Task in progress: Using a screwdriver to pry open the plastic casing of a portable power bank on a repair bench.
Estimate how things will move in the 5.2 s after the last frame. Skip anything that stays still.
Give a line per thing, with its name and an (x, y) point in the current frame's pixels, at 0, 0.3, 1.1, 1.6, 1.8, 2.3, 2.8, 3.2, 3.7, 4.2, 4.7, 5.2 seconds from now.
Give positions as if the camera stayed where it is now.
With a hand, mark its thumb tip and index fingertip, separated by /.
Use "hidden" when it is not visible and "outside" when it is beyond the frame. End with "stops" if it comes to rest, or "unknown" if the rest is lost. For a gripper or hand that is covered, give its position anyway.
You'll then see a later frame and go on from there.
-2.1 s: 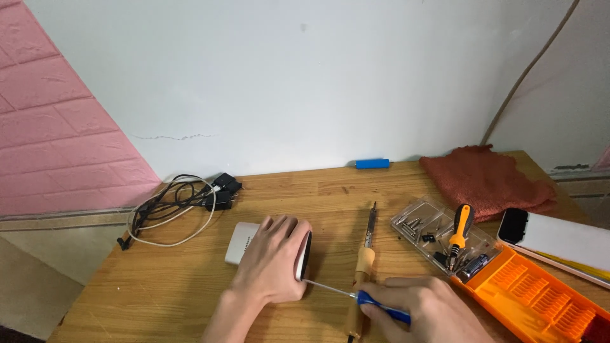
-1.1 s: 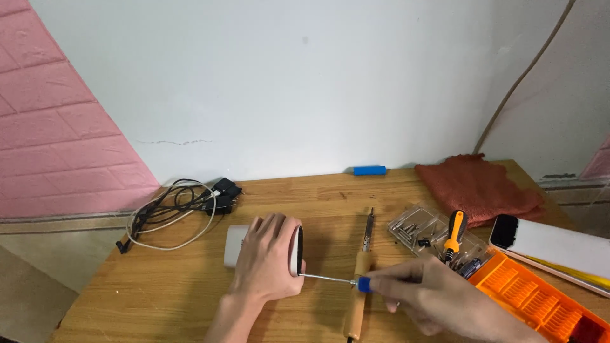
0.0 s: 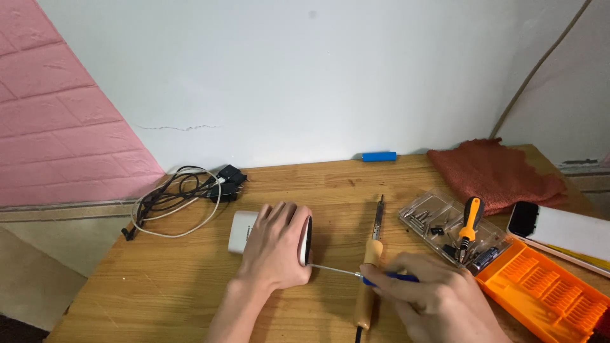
silver power bank: (271, 236) (271, 237) (273, 239) (271, 239) (270, 238) (271, 237) (271, 236) (272, 236) (273, 236) (273, 237) (274, 235) (285, 234)
blue-handled screwdriver: (369, 276) (374, 280) (374, 285) (375, 283) (377, 281) (375, 267) (374, 273) (375, 276) (374, 255) (372, 252) (372, 246) (391, 243)
left hand: (307, 258)/(307, 219) (308, 257)/(309, 216) (311, 260)/(312, 221) (308, 255)/(310, 221) (305, 252)/(306, 219) (302, 250)/(300, 217) (301, 251)/(300, 217) (303, 250)/(300, 217) (301, 248)/(299, 218) (301, 247)/(299, 216) (301, 245)/(295, 214) (304, 243)/(291, 215)
right hand: (389, 291)/(363, 269) (375, 283)/(378, 291) (374, 289)/(370, 286) (373, 296)/(376, 290) (379, 285)/(376, 292) (385, 271)/(386, 268) (385, 264)/(401, 296) (374, 283)/(378, 277) (391, 258)/(397, 233) (400, 244)/(390, 221) (425, 233)/(398, 230) (429, 223)/(416, 239)

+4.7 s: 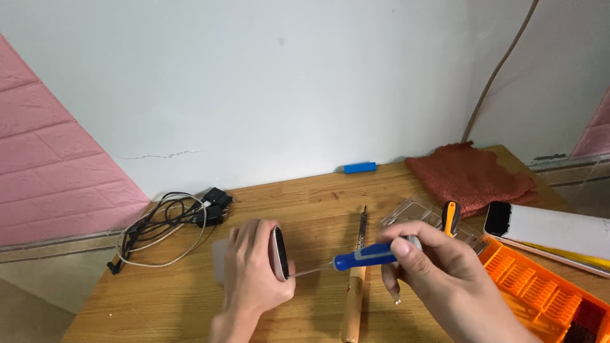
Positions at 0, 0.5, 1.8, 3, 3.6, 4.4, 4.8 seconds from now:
blue-handled screwdriver: (352, 260) (370, 256) (361, 268) (361, 273) stops
right hand: (399, 243)/(376, 242) (403, 233)/(393, 249) (391, 244)/(386, 266) (384, 253)/(376, 277) (388, 244)/(381, 272) (388, 248)/(378, 268) (391, 247)/(381, 274)

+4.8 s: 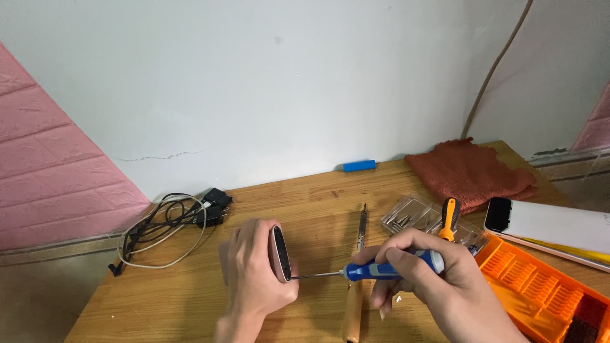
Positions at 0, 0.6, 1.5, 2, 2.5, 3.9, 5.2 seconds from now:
silver power bank: (270, 255) (269, 255) (270, 256) (270, 256) (270, 256) (261, 271) (264, 271)
blue-handled screwdriver: (362, 272) (362, 272) (362, 272) (361, 272) (361, 272) (361, 305) (367, 299)
left hand: (288, 266)/(276, 233) (288, 264)/(277, 235) (286, 264)/(277, 234) (286, 267)/(277, 234) (287, 266)/(277, 234) (302, 287)/(300, 252) (298, 288)/(300, 254)
right hand: (390, 245)/(380, 272) (387, 246)/(380, 268) (386, 250)/(378, 270) (387, 248)/(377, 268) (387, 246)/(381, 269) (354, 311)/(358, 318) (373, 298)/(375, 315)

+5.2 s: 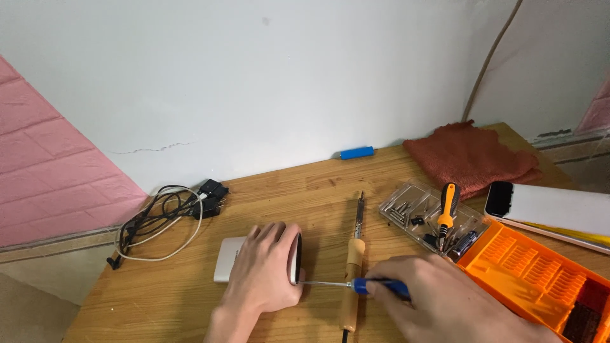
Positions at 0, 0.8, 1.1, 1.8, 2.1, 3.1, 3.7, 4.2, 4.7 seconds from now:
silver power bank: (259, 260) (260, 251) (268, 250) (270, 250) (271, 251) (263, 256) (257, 258) stops
left hand: (294, 276)/(295, 243) (286, 263)/(280, 230) (286, 263)/(277, 227) (287, 263)/(278, 230) (289, 265)/(279, 229) (301, 270)/(299, 237) (297, 273)/(293, 242) stops
right hand: (367, 285)/(370, 302) (360, 273)/(377, 299) (361, 271)/(383, 298) (360, 272)/(373, 294) (360, 273)/(376, 297) (365, 275)/(370, 302) (354, 289)/(355, 288) (352, 298)/(358, 286) (360, 295)/(354, 286)

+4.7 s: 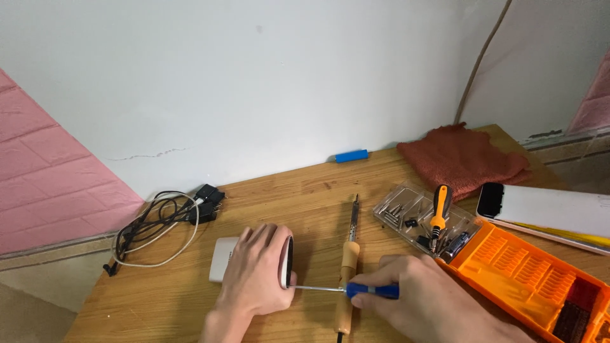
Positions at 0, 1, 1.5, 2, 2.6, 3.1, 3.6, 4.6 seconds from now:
silver power bank: (254, 262) (253, 260) (254, 257) (269, 252) (264, 248) (267, 253) (269, 254) (279, 275)
blue-handled screwdriver: (353, 290) (352, 291) (347, 272) (354, 246) (349, 238) (350, 244) (350, 249) (361, 272)
left hand: (291, 276)/(289, 242) (287, 272)/(285, 240) (287, 269)/(283, 233) (288, 258)/(274, 230) (281, 257)/(264, 229) (280, 260)/(266, 234) (282, 262)/(268, 233) (295, 265)/(283, 249)
right hand: (354, 299)/(349, 289) (360, 281)/(368, 301) (348, 268)/(362, 274) (380, 239)/(358, 222) (392, 228)/(379, 208) (408, 222)/(385, 205) (411, 231)/(394, 211) (411, 219)/(378, 226)

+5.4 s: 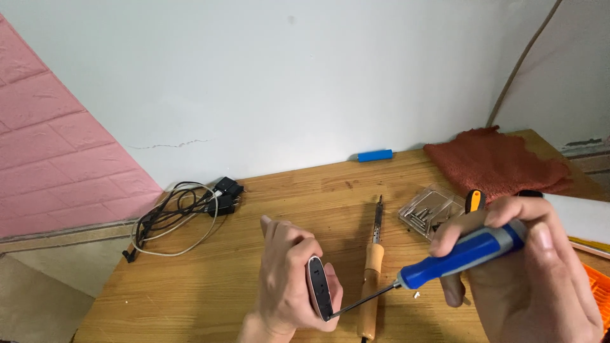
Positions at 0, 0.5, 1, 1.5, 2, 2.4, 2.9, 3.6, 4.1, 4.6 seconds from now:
silver power bank: (315, 285) (307, 271) (306, 268) (307, 266) (307, 267) (309, 268) (299, 249) (292, 253) (306, 262) (290, 218)
blue-handled screwdriver: (428, 271) (429, 276) (426, 278) (426, 281) (420, 275) (446, 279) (441, 293) (426, 312) (422, 312) (413, 306)
left hand: (327, 276)/(317, 252) (325, 259)/(308, 244) (326, 259)/(307, 242) (324, 257)/(308, 241) (323, 261)/(309, 244) (328, 256)/(313, 244) (321, 244)/(308, 224) (332, 271)/(331, 220) (366, 283)/(354, 238) (314, 213)/(307, 200)
right hand: (535, 231)/(491, 233) (525, 265)/(503, 246) (516, 265)/(500, 251) (516, 275)/(503, 258) (501, 262)/(484, 246) (474, 200)/(445, 215) (436, 218)/(429, 243) (399, 239)/(394, 264) (379, 249)/(388, 277) (375, 254)/(379, 275)

